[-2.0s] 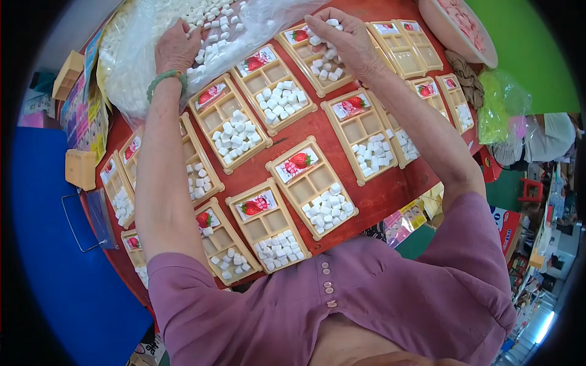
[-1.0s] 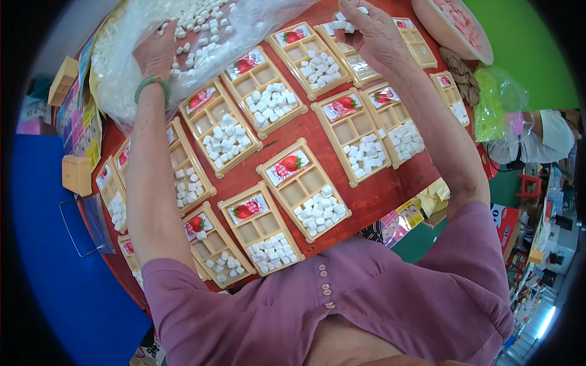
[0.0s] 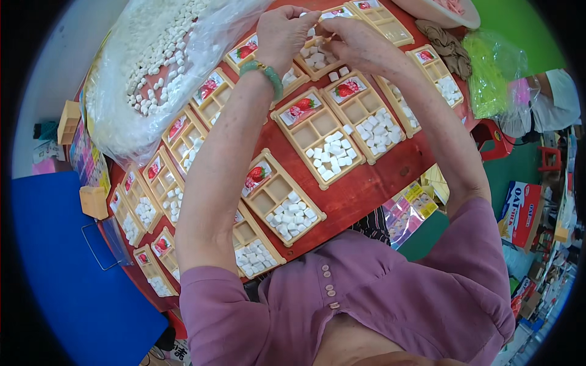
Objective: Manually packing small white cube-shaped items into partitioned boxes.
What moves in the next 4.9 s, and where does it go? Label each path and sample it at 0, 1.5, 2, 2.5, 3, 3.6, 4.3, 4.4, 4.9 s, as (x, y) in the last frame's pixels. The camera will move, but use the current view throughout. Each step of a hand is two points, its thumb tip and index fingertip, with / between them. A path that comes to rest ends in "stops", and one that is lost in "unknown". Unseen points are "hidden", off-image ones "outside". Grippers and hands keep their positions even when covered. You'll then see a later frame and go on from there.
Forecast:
left hand: (316, 12)/(311, 17) (308, 1)/(324, 13) outside/(319, 7) (301, 9)/(299, 23) (263, 43)/(257, 39) (262, 37)/(258, 38) (207, 48)/(213, 43) (213, 35)/(234, 32) (262, 46)/(265, 54)
right hand: (319, 44)/(319, 37) (342, 34)/(342, 34) (349, 45)/(351, 38) (329, 54)/(333, 45) (275, 76)/(280, 65) (262, 62)/(262, 55) (266, 82)/(278, 64) (261, 61)/(280, 40) (297, 90)/(310, 51)

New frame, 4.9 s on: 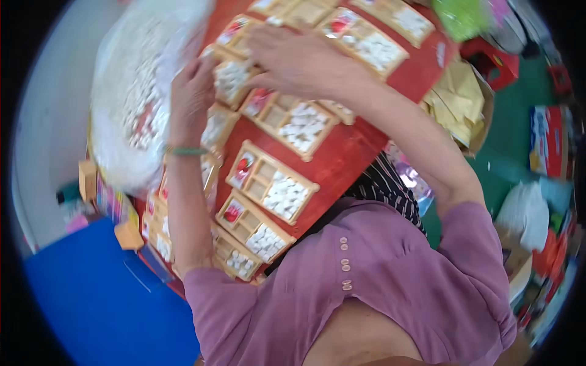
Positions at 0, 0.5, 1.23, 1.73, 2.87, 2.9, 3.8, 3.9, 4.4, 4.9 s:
handful of white cubes: hidden (237, 66) (257, 65) hidden hidden hidden hidden hidden hidden hidden
left hand: (211, 60)/(219, 63) (250, 63)/(239, 61) (259, 68)/(249, 68) (251, 61)/(247, 63) (265, 57)/(260, 56) (265, 58)/(260, 56) (299, 3)/outside outside (154, 100)/(150, 107) (161, 69)/(134, 80)
right hand: (254, 82)/(253, 44) (267, 81)/(262, 45) (287, 47)/(279, 35) (293, 52)/(286, 42) (282, 72)/(271, 45) (283, 73)/(271, 46) (317, 13)/(312, 4) (302, 11)/(296, 3) (280, 22)/(271, 21) (299, 5)/outside

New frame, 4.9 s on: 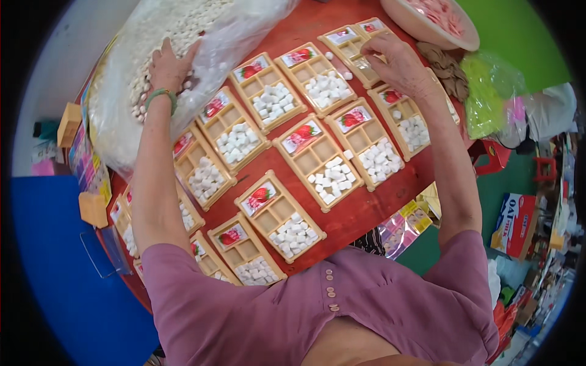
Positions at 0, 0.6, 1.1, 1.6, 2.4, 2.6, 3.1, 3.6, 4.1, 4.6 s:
handful of white cubes: hidden (197, 46) (179, 51) (183, 63) (375, 41) (377, 25) (367, 12) (341, 2) (339, 16) (337, 39)
handful of white cubes: hidden hidden hidden hidden hidden hidden (377, 45) (369, 50) (385, 45) (371, 58)
left hand: (200, 44)/(166, 39) (204, 48)/(196, 40) (183, 43)/(172, 44) (179, 43)/(188, 41) (384, 22)/(382, 29) (381, 15)/(382, 23) (374, 2)/(378, 14) outside/(359, 0) outside/(339, 1) (335, 13)/(345, 21)
right hand: (370, 58)/(367, 50) (358, 70)/(330, 51) (362, 73)/(343, 64) (351, 69)/(351, 68) (413, 23)/(390, 27) (390, 14)/(372, 11) (395, 27)/(377, 21) (390, 38)/(373, 32) (392, 23)/(384, 27) (376, 18)/(375, 31)

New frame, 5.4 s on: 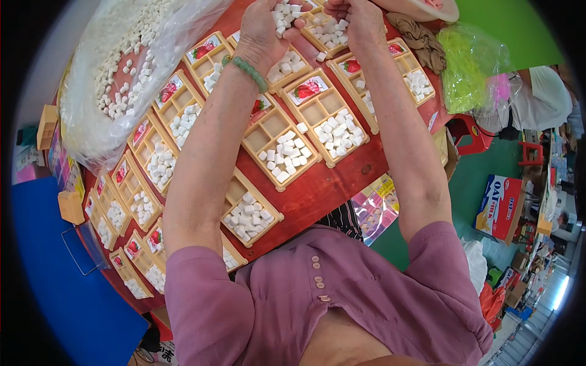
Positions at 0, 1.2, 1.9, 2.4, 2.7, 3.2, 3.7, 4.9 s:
handful of white cubes: (286, 17) (271, 22) (261, 25) (262, 26) (262, 27) (257, 30) (344, 26) (357, 18)
left hand: outside outside/(276, 3) (255, 0)/(265, 8) (256, 1)/(267, 10) (258, 4)/(268, 14) (256, 5)/(269, 14) (358, 16)/(351, 22) (370, 14)/(360, 7)
right hand: outside/(334, 3) (343, 15)/(338, 17) (342, 49)/(345, 43) (323, 58)/(318, 53) (320, 29)/(323, 26) (303, 11)/(302, 11) (360, 13)/(364, 11) (392, 30)/(385, 28)

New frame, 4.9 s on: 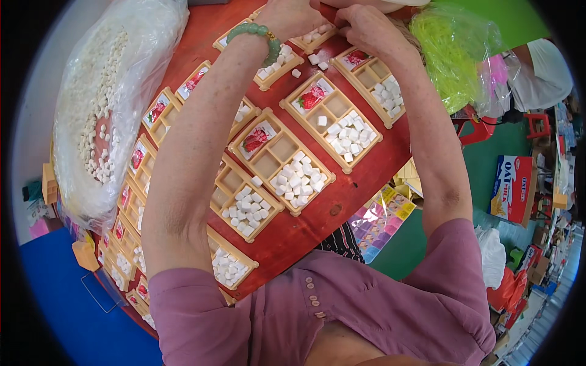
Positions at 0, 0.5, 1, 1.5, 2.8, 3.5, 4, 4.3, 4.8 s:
few white cubes: hidden hidden hidden hidden (111, 92) (303, 4) (296, 2) (285, 6) hidden
left hand: (323, 19)/(312, 13) (301, 58)/(304, 48) (292, 63)/(297, 61) (285, 12)/(291, 6) (121, 81)/(122, 82) (322, 6)/(315, 10) (316, 4)/(312, 5) (304, 5)/(302, 9) (292, 20)/(290, 27)
right hand: (354, 31)/(347, 30) (333, 50)/(327, 42) (324, 46)/(320, 40) (317, 21)/(312, 14) (330, 29)/(330, 19) (372, 50)/(370, 40) (372, 49)/(370, 42) (352, 19)/(349, 12) (341, 21)/(335, 18)

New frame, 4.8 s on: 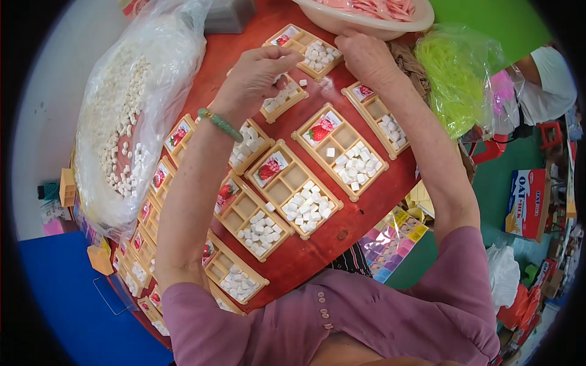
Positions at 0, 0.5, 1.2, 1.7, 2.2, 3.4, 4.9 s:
left hand: (301, 54)/(301, 60) (314, 72)/(314, 70) (317, 82)/(318, 77) (234, 58)/(236, 55) (120, 109)/(117, 108) (236, 84)/(234, 73) (231, 310)/(216, 298)
right hand: (349, 49)/(344, 47) (353, 50)/(349, 45) (327, 45)/(331, 39) (348, 47)/(330, 38) (344, 52)/(326, 42) (329, 85)/(326, 54) (325, 76)/(325, 42)

